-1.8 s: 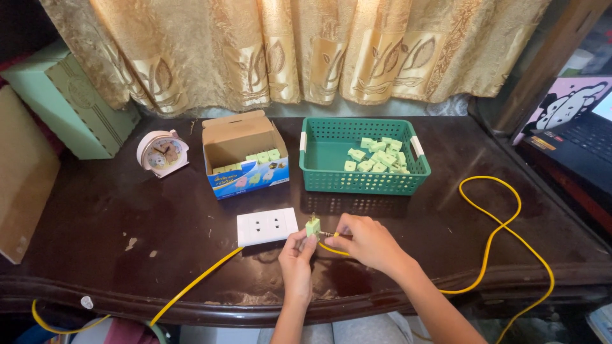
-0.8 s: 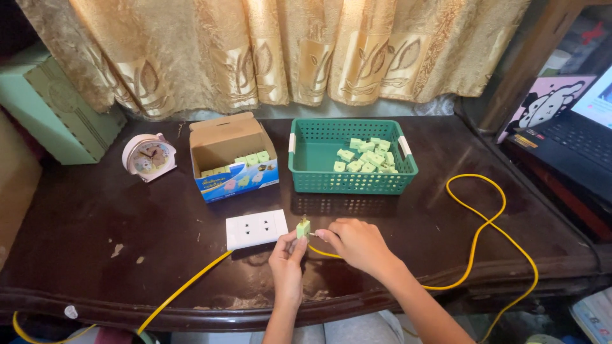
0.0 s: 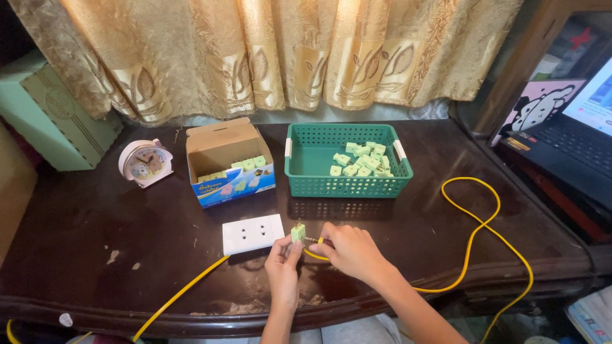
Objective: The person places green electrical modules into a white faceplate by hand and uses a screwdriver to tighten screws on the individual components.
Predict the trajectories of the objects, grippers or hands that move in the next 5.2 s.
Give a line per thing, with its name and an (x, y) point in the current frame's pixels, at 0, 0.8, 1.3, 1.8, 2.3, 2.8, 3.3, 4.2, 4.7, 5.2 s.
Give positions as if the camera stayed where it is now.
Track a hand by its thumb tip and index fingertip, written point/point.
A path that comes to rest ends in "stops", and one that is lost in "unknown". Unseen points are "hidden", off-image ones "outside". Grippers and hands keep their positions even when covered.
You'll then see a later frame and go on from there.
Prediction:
light green electrical plug: (297, 233) (300, 233) (298, 233) (298, 234) (300, 234) (297, 235) (295, 237) (297, 240) (298, 247) (285, 219)
red and yellow screwdriver: (323, 242) (325, 244) (323, 242) (312, 240) (310, 246) (311, 250) (350, 232) (373, 240) stops
yellow plug cable: (468, 252) (468, 252) (466, 251) (466, 251) (468, 254) (469, 253) (469, 254) (473, 253) (477, 252) (456, 230)
left hand: (299, 243)/(298, 236) (300, 242)/(299, 236) (297, 243)/(297, 236) (297, 243)/(298, 236) (298, 244)/(299, 238) (296, 244)/(297, 237) (293, 244)/(296, 232) (298, 245)/(297, 231) (301, 254)/(291, 236) (279, 252)/(223, 232)
right hand: (314, 246)/(330, 245) (313, 251)/(327, 248) (312, 246)/(331, 249) (313, 241)/(327, 263) (306, 244)/(317, 255) (316, 240)/(318, 268) (354, 232)/(351, 235) (369, 250)/(372, 245) (304, 264)/(300, 254) (284, 221)/(282, 215)

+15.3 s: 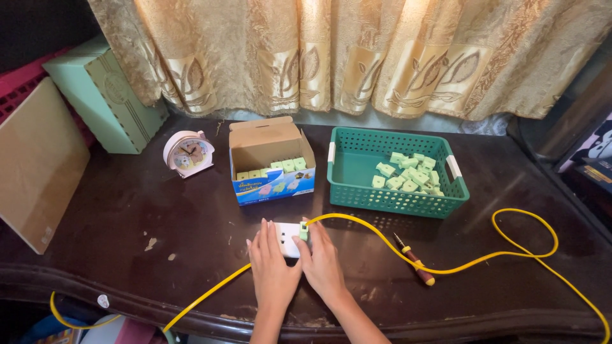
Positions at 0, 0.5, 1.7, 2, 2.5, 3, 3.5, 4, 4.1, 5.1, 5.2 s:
yellow plug cable: (492, 254) (492, 255) (493, 255) (492, 255) (492, 255) (492, 255) (492, 255) (492, 255) (492, 255) (502, 260) (506, 262)

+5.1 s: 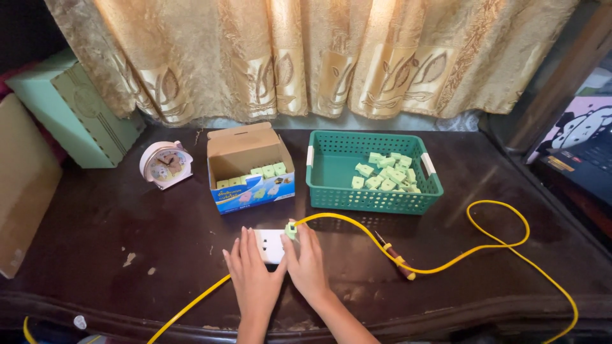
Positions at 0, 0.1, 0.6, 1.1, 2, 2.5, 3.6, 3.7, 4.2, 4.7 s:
light green electrical plug: (291, 230) (297, 232) (342, 244) (354, 249) (358, 259) stops
red and yellow screwdriver: (395, 257) (395, 257) (396, 258) (397, 260) (377, 238) (370, 239) (366, 241) (362, 243) (360, 243) (365, 239)
yellow plug cable: (476, 248) (480, 250) (503, 277) (532, 271) (541, 280) stops
left hand: (285, 255)/(250, 230) (288, 253)/(255, 229) (348, 249)/(343, 231) (363, 257)/(360, 243) (365, 270)/(356, 251) (365, 270)/(357, 253) (363, 271)/(355, 255) (363, 271)/(355, 255) (361, 271)/(359, 256) (362, 270)/(356, 251)
right hand: (284, 238)/(289, 225) (290, 240)/(294, 228) (365, 233)/(357, 230) (399, 267)/(411, 263) (381, 225)/(379, 227) (377, 228)/(367, 214) (371, 229)/(369, 228) (364, 232)/(359, 228) (362, 230)/(346, 226) (365, 225)/(361, 223)

